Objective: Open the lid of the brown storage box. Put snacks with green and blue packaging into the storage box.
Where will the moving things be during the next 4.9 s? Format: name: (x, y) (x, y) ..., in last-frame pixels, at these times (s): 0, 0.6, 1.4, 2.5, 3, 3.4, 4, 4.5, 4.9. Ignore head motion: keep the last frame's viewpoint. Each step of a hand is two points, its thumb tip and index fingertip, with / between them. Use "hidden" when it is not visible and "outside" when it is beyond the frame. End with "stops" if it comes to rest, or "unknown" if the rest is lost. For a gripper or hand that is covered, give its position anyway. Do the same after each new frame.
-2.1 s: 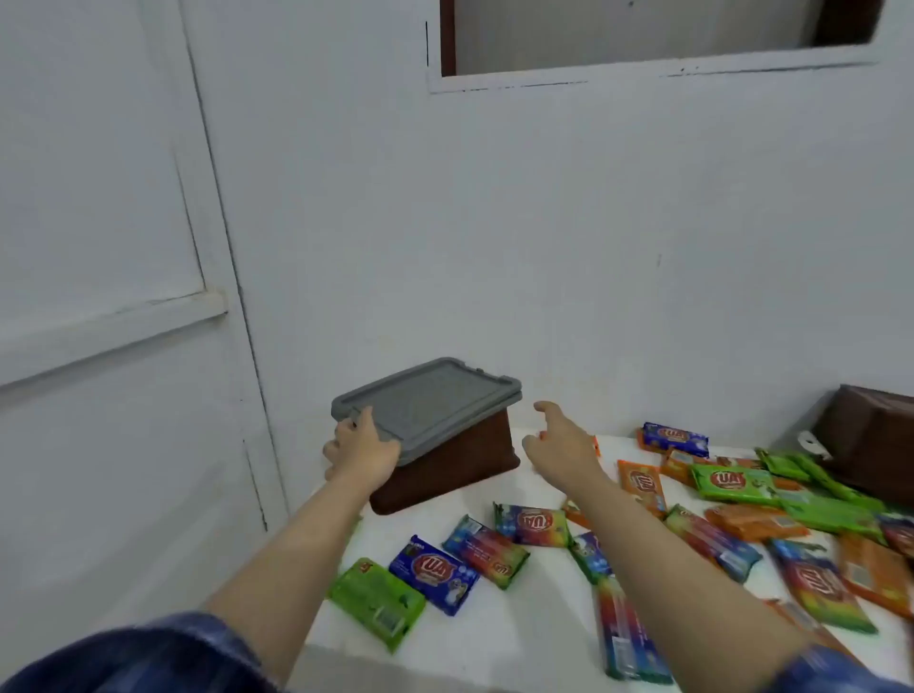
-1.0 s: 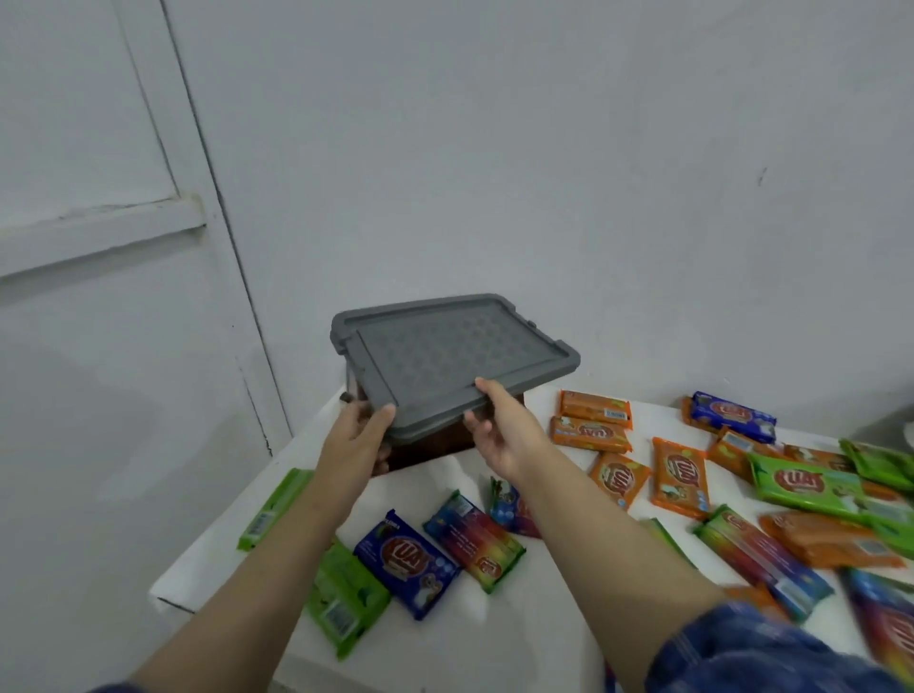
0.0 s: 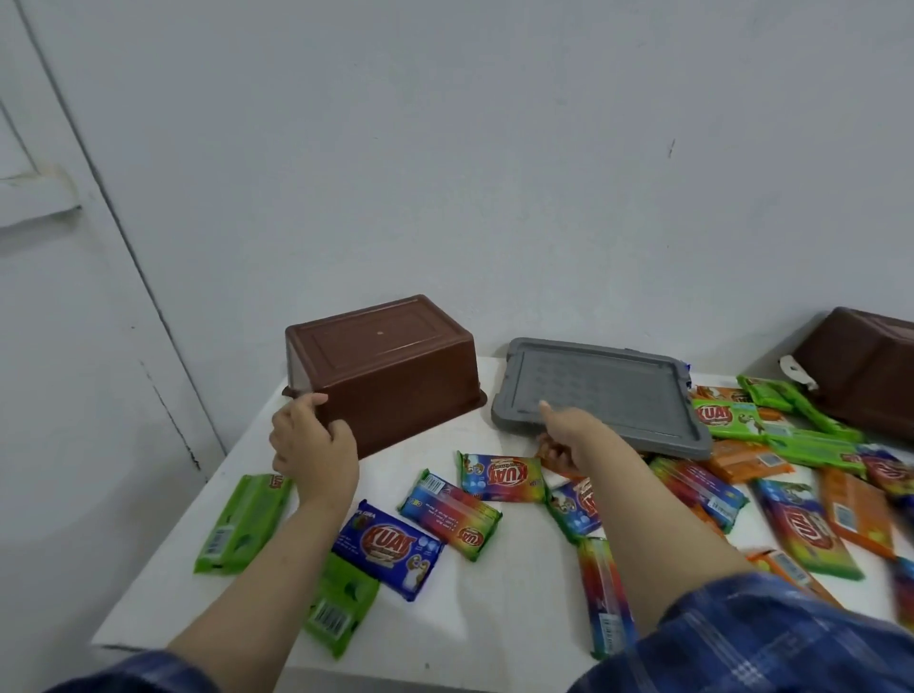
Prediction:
brown storage box: (383, 374) (380, 371) (383, 354) (383, 373) stops
green snack packet: (243, 523) (243, 523) (243, 523) (213, 532) (267, 454) (280, 456) (286, 432) (308, 309) (332, 364)
rainbow snack packet: (501, 477) (501, 477) (501, 477) (471, 471) (478, 471) (481, 452) (473, 430) (426, 337) (431, 387)
left hand: (329, 429)/(324, 400) (326, 364)/(314, 384) (257, 344)/(306, 340) (299, 489)/(277, 475) (337, 459)/(325, 438) (344, 457)/(324, 434) (356, 452)/(326, 414) (356, 321)/(315, 288) (377, 377)/(348, 340)
right hand: (543, 404)/(543, 442) (458, 327)/(475, 328) (495, 328)/(452, 346) (462, 461)/(460, 434) (466, 469)/(456, 438) (502, 423)/(507, 420) (458, 422)/(487, 394) (413, 335)/(435, 309) (420, 393)/(440, 361)

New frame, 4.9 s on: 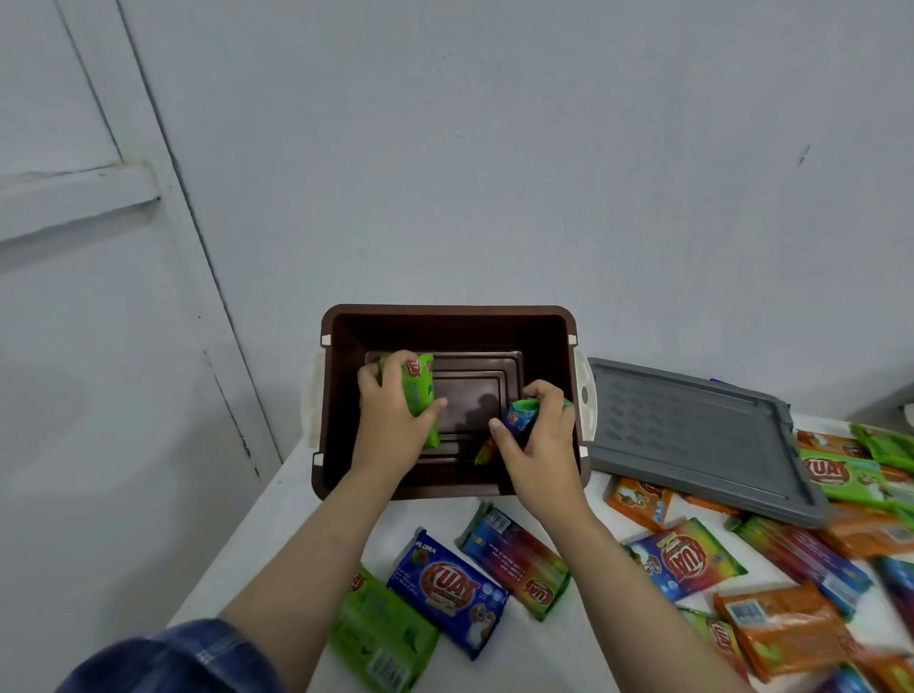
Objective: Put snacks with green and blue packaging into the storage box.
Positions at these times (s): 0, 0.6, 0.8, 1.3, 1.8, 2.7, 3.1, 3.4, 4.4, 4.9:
green snack packet: (414, 397) (394, 426) stops
rainbow snack packet: (514, 426) (509, 429) (490, 426) (464, 422) (441, 419) stops
blue snack packet: (447, 592) (447, 592) (447, 592) (447, 592) (447, 592) (454, 542) (457, 508) (455, 531) (405, 417) (404, 417)
rainbow snack packet: (514, 559) (514, 559) (514, 559) (514, 559) (514, 559) (542, 526) (542, 513) (544, 534) (502, 403) (455, 428)
left hand: (445, 398)/(417, 357) (435, 476)/(430, 468) (415, 509)/(437, 476) (405, 498)/(436, 467) (395, 453)/(409, 426) (463, 558)/(439, 508) (473, 530)/(438, 465) (479, 558)/(446, 490) (416, 421)/(402, 416) (427, 455)/(404, 460)
right hand: (493, 423)/(519, 391) (489, 420)/(522, 385) (471, 421)/(502, 389) (480, 426)/(468, 420) (500, 410)/(504, 440) (523, 530)/(530, 494) (520, 528)/(550, 459) (510, 553)/(557, 490) (478, 412)/(517, 356) (455, 397)/(460, 378)

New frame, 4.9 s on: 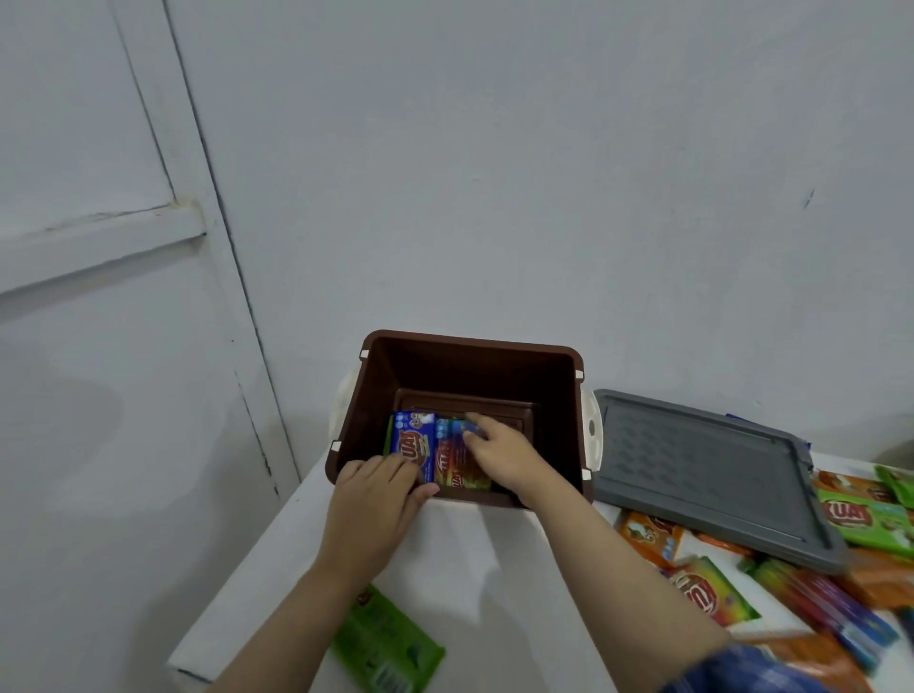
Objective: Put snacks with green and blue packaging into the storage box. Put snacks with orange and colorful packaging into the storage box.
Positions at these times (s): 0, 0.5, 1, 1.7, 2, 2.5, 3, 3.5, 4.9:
brown storage box: (464, 419) (466, 422) (463, 424) (463, 430) (463, 430) (463, 430) (463, 430) (463, 422) (447, 427)
green snack packet: (386, 646) (386, 646) (386, 646) (428, 611) (450, 591) (452, 531) (424, 378) (410, 429) (410, 429)
rainbow snack packet: (707, 594) (707, 594) (707, 594) (574, 627) (563, 593) (552, 563) (515, 377) (500, 417) (452, 436)
left hand: (435, 479)/(415, 484) (433, 494)/(415, 495) (431, 483)/(421, 433) (452, 576)/(413, 543) (459, 613)/(450, 542) (481, 562)/(441, 500) (444, 391)/(423, 351) (411, 438)/(399, 465) (631, 642)/(653, 608)
right hand: (465, 424)/(472, 406) (467, 438)/(463, 435) (507, 479)/(499, 441) (554, 592)/(547, 556) (509, 610)/(532, 599) (522, 567)/(563, 499) (489, 381)/(524, 335) (478, 418)/(507, 379) (720, 612)/(696, 581)

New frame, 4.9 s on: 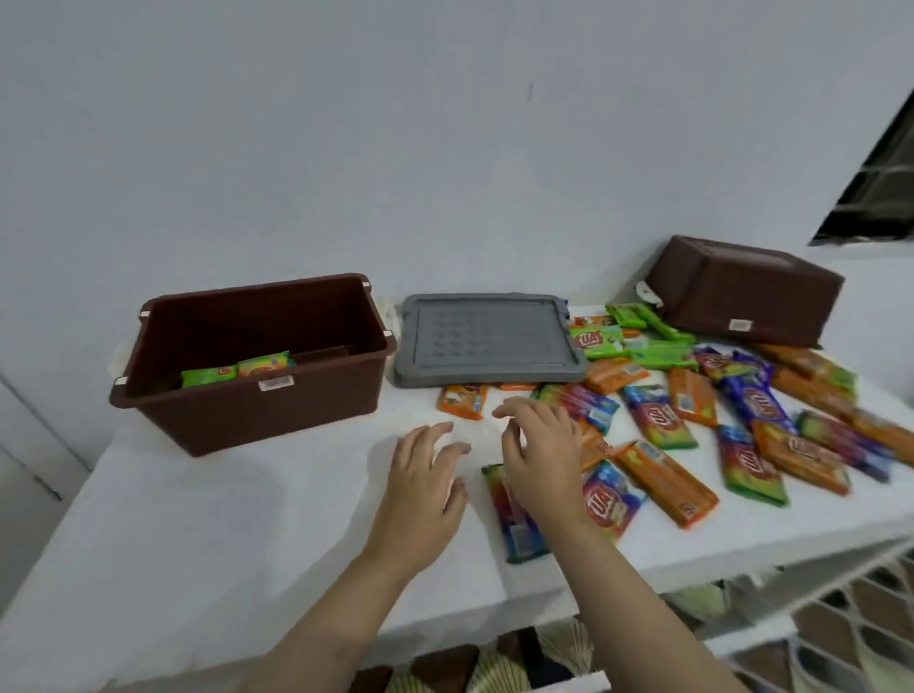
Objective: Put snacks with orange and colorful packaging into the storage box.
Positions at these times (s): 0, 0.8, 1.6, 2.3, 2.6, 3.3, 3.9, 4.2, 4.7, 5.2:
brown storage box: (257, 363) (257, 363) (257, 363) (280, 356) (282, 354) (288, 375) (292, 376) (285, 366) (282, 362) (370, 413)
rainbow snack packet: (514, 514) (538, 495) (416, 450) (200, 363) (162, 403) stops
orange snack packet: (590, 446) (543, 459) (460, 425) (314, 330) (310, 377) (261, 423) (277, 409) (270, 404) (363, 431) (363, 431)
left hand: (458, 474)/(469, 444) (542, 478)/(509, 429) (424, 461)/(400, 415) (181, 364)/(187, 362) (186, 422)/(167, 404) (196, 459)/(178, 437) (183, 458)/(149, 422) (169, 441)/(137, 403) (145, 413)/(165, 413) (237, 446)/(252, 450)
right hand: (513, 426)/(495, 412) (570, 489)/(550, 422) (452, 430)/(464, 385) (308, 298)/(315, 294) (307, 341)/(309, 336) (221, 354)/(228, 322) (285, 362)/(292, 367) (269, 365)/(271, 380) (285, 391)/(312, 413) (383, 419)/(404, 449)

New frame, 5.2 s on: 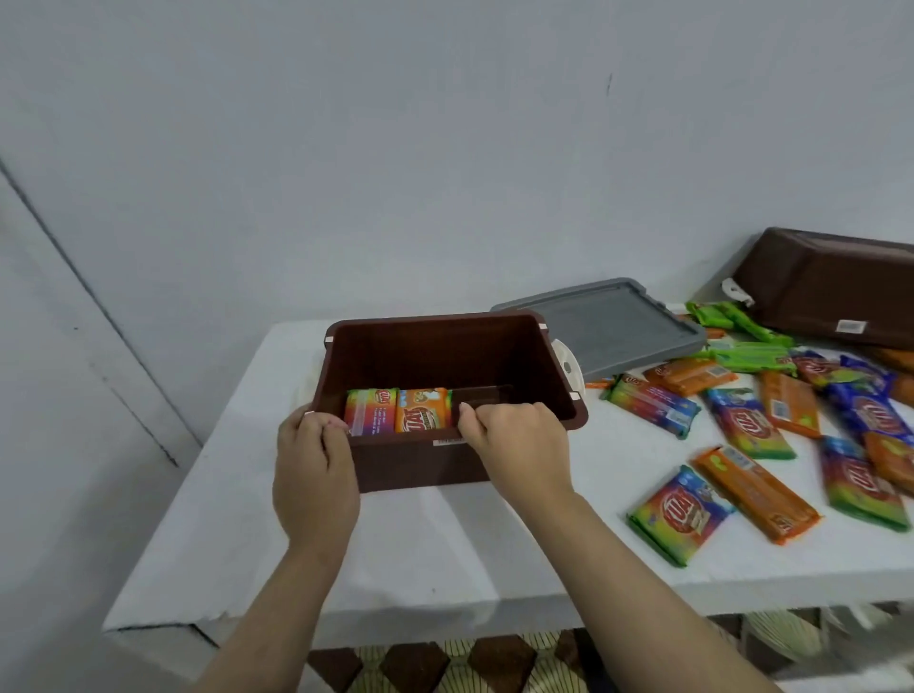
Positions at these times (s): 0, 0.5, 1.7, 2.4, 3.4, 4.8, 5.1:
brown storage box: (443, 400) (473, 414) (471, 416) (471, 416) (465, 440) (466, 418) (466, 418)
orange snack packet: (424, 410) (424, 410) (424, 410) hidden (461, 473) (456, 432) (456, 432)
rainbow snack packet: (680, 514) (680, 514) (642, 389) (497, 430) hidden hidden hidden
orange snack packet: (756, 493) (756, 493) (723, 400) (553, 355) (504, 458) (510, 430) (510, 430)
rainbow snack packet: (653, 403) (653, 403) (653, 403) (653, 403) (653, 403) (675, 407) (668, 427)
rainbow snack packet: (748, 421) (748, 421) (748, 421) (748, 421) (748, 421) (717, 419) (727, 448)
left hand: (328, 421)/(339, 427) (424, 448)/(428, 449) (641, 362)/(637, 353) (493, 435)/(488, 401) (468, 419)/(458, 404) (691, 409)/(681, 371) (674, 450)/(664, 404)
right hand: (456, 405)/(475, 435) (572, 402)/(559, 439) (792, 414)/(784, 382) (579, 338)/(602, 301) (521, 441)/(508, 382) (751, 437)/(734, 411) (749, 457)/(763, 448)

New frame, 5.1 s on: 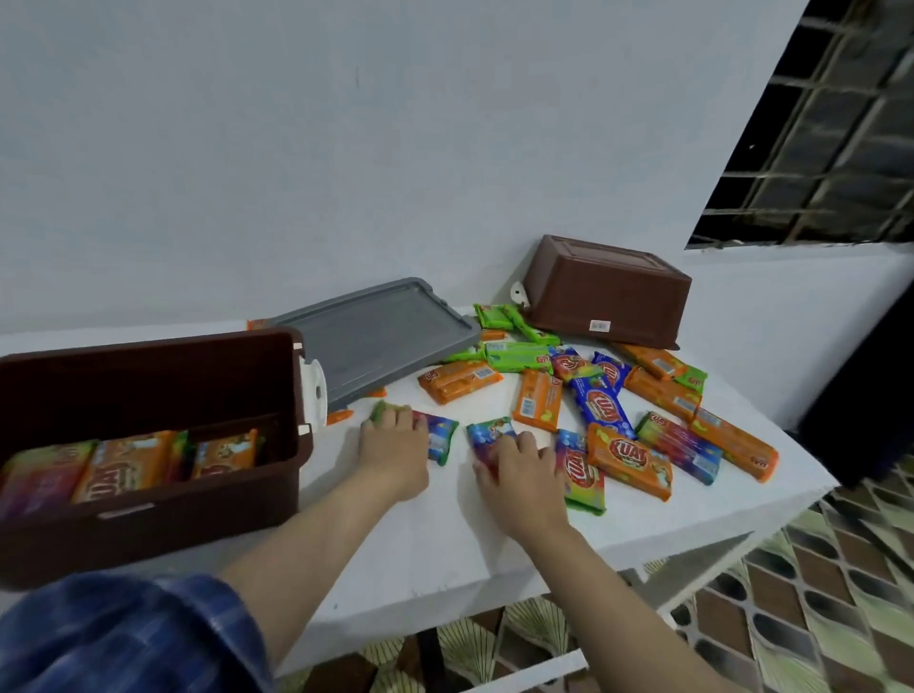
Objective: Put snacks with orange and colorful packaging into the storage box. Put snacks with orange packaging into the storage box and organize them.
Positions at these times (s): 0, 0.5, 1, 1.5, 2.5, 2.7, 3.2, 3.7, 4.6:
brown storage box: (150, 450) (150, 450) (150, 450) (150, 450) (122, 497) (126, 513) (122, 504) (140, 443) (108, 458)
orange snack packet: (129, 466) (129, 466) (129, 466) (129, 466) (101, 537) (100, 548) (93, 543) (116, 492) (102, 472)
rainbow snack packet: (423, 432) (410, 378) (208, 410) (209, 463) hidden hidden hidden hidden hidden
rainbow snack packet: (493, 444) (467, 405) (284, 345) (248, 403) (184, 515) (191, 525) (197, 517) (190, 475) (190, 454)
left hand: (419, 457)/(419, 408) (419, 375)/(406, 361) (212, 372)/(211, 338) (167, 394)/(173, 413) (96, 494)/(108, 470) (96, 505)/(105, 476) (99, 495)/(102, 468) (113, 465)/(119, 420) (423, 418)/(437, 400)
right hand: (478, 457)/(498, 446) (487, 397)/(491, 355) (288, 330)/(309, 290) (243, 377)/(257, 345) (151, 461)/(169, 426) (158, 459)/(175, 441) (154, 450)/(170, 442) (172, 436)/(191, 403) (475, 383)/(462, 398)

